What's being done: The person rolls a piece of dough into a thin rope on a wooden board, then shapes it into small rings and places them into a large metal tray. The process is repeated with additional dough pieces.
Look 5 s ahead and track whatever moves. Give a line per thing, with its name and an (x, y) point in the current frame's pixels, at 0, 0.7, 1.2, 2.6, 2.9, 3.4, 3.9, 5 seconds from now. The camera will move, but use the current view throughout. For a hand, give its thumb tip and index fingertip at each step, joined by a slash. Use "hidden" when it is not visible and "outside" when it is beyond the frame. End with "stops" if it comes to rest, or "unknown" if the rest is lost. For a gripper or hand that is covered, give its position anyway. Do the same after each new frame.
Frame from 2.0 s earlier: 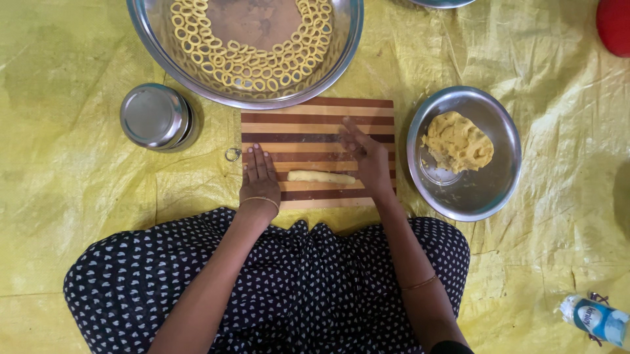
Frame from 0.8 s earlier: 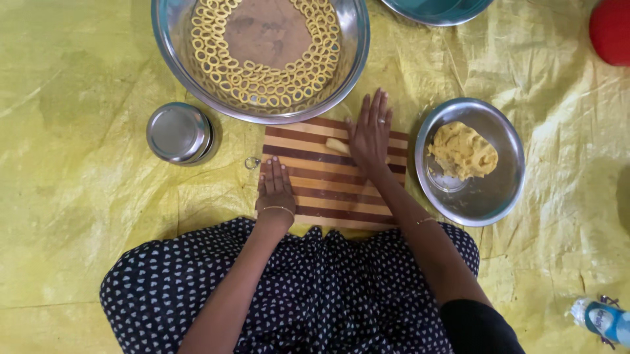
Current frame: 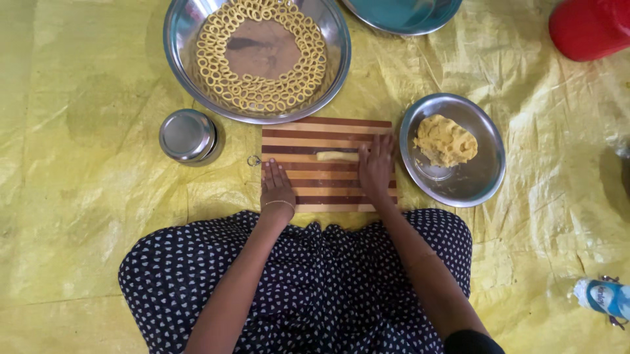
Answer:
yellow dough rope: (349, 156) (340, 202) (335, 140) (339, 166) (329, 152) (334, 135) (335, 160) (327, 166)
left hand: (282, 191)/(277, 165) (281, 192)/(277, 164) (276, 192)/(270, 163) (290, 204)/(273, 159) (286, 194)/(271, 156) (282, 195)/(269, 161) (285, 195)/(270, 160) (285, 189)/(270, 158)
right hand: (362, 146)/(378, 132) (334, 216)/(352, 189) (338, 96)/(364, 83) (360, 158)/(373, 150) (306, 165)/(327, 146) (318, 133)/(326, 132) (328, 162)/(355, 153) (305, 183)/(321, 169)

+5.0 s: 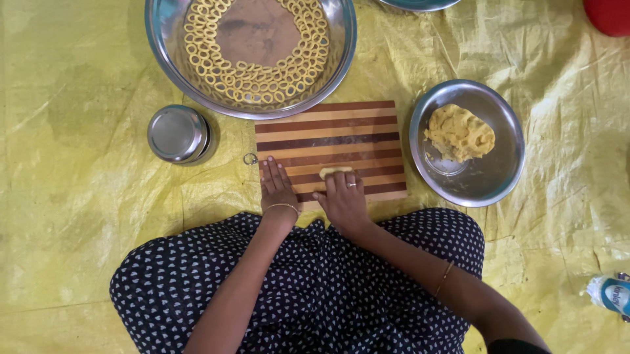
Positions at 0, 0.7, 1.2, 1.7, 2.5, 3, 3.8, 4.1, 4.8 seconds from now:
yellow dough rope: (337, 173) (330, 152) (321, 182) (332, 126) (326, 184) (380, 140) (379, 137) (381, 138) (384, 165)
left hand: (293, 196)/(276, 164) (291, 200)/(273, 168) (278, 189)/(269, 154) (274, 184)/(267, 152) (278, 179)/(281, 154) (282, 190)/(283, 174) stops
right hand: (314, 192)/(331, 176) (309, 142)/(333, 120) (292, 192)/(302, 164) (324, 98)/(347, 75) (335, 200)/(340, 181) (379, 148)/(386, 142) (386, 142)/(394, 143) (380, 159)/(389, 139) (380, 167)/(391, 158)

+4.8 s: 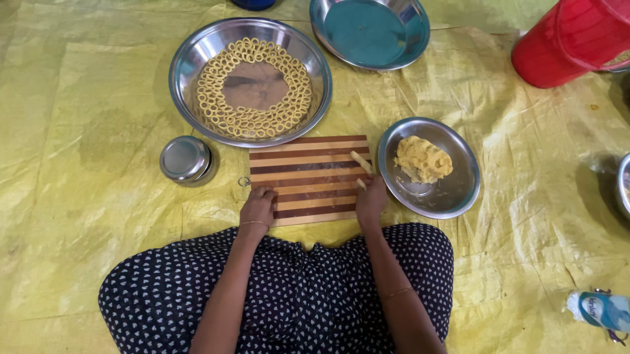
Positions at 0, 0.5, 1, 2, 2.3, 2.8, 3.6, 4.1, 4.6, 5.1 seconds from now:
yellow dough rope: (362, 185) (313, 188) (322, 164) (326, 165) (326, 170) (313, 213) (321, 175) (316, 202) (321, 160) (320, 186)
left hand: (271, 204)/(274, 194) (270, 205)/(273, 194) (265, 210)/(270, 196) (276, 229)/(269, 178) (277, 229)/(270, 180) (282, 228)/(273, 180) (277, 224)/(269, 181) (282, 226)/(273, 181) (280, 225)/(269, 181) (286, 226)/(275, 182)
right hand: (359, 186)/(369, 178) (291, 203)/(307, 180) (303, 155)/(325, 138) (317, 133)/(337, 120) (312, 143)/(333, 131) (288, 231)/(305, 209) (302, 152)/(322, 136) (307, 216)/(324, 196) (319, 125)/(334, 110) (316, 187)/(333, 167)

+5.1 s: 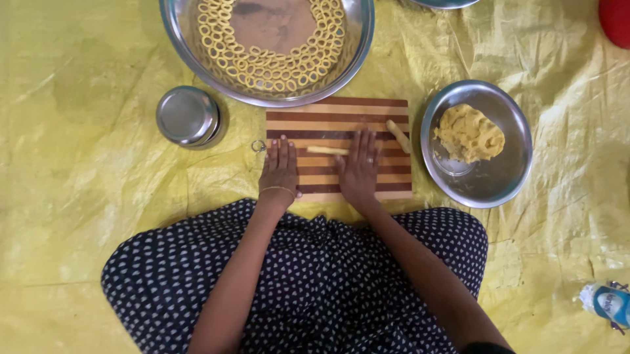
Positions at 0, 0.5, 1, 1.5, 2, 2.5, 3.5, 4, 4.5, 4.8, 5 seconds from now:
yellow dough rope: (342, 151) (342, 170) (342, 170) (343, 171) (337, 187) (337, 188) (336, 180) (338, 154) (339, 171) (337, 141) (337, 137)
left hand: (299, 193)/(290, 142) (303, 194)/(294, 142) (302, 194)/(292, 141) (274, 178)/(284, 138) (273, 171)/(280, 131) (278, 170)/(275, 125) (276, 171)/(275, 131) (273, 165)/(275, 129) (278, 168)/(278, 129) (280, 152)/(275, 129) (280, 158)/(276, 126)
right hand: (338, 155)/(360, 131) (322, 138)/(326, 128) (319, 87)/(331, 84) (306, 117)/(329, 94) (289, 161)/(309, 135) (289, 166)/(309, 140) (310, 172)/(329, 146) (325, 120)/(345, 96) (326, 154)/(346, 131) (319, 99)/(343, 82) (298, 113)/(319, 92)

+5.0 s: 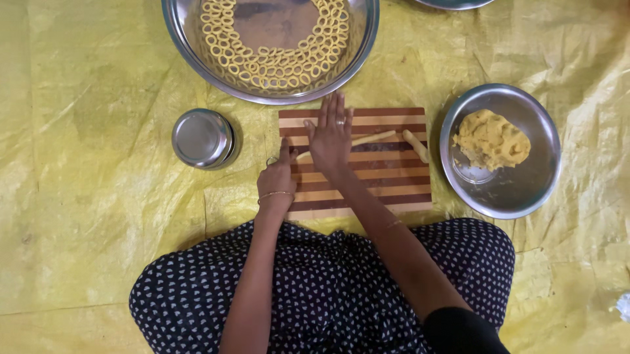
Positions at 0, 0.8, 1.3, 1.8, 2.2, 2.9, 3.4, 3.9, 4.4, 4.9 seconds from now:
yellow dough rope: (348, 144) (355, 182) (347, 148) (351, 191) (348, 143) (351, 188) (350, 147) (350, 182) (349, 154) (350, 175)
left hand: (290, 169)/(285, 137) (287, 164)/(287, 131) (270, 150)/(264, 126) (276, 148)/(270, 128) (274, 150)/(271, 130) (281, 151)/(279, 131) stops
right hand: (307, 122)/(327, 99) (310, 207)/(319, 174) (294, 142)/(312, 111) (293, 211)/(304, 178) (307, 103)/(331, 86) (303, 209)/(316, 178) (299, 123)/(315, 98) (297, 201)/(306, 169) (289, 146)/(300, 115) (290, 215)/(298, 181)

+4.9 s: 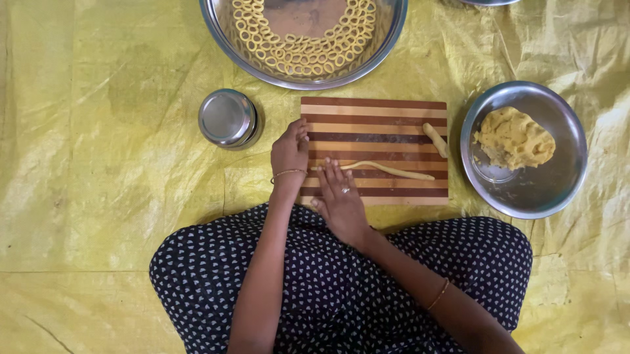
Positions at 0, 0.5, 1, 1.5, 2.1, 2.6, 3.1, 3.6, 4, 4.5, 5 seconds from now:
yellow dough rope: (373, 164) (376, 141) (372, 159) (373, 136) (371, 150) (368, 150) (367, 150) (371, 152) (387, 148) (386, 148) (393, 152)
left hand: (303, 138)/(304, 120) (300, 138)/(300, 118) (304, 135)/(304, 118) (301, 135)/(301, 117) (303, 134)/(302, 118) (296, 134)/(297, 116) (296, 133)/(296, 115) (316, 138)/(322, 130) (348, 179)/(355, 178) (349, 190)/(349, 184) (343, 179)/(344, 174)
right hand: (311, 200)/(320, 167) (312, 136)/(323, 105) (317, 201)/(328, 170) (313, 108)/(333, 82) (307, 198)/(319, 164) (301, 143)/(305, 109) (302, 159)/(308, 128) (330, 175)/(331, 173) (373, 180)/(371, 173) (371, 189)/(373, 180) (359, 187)/(360, 177)

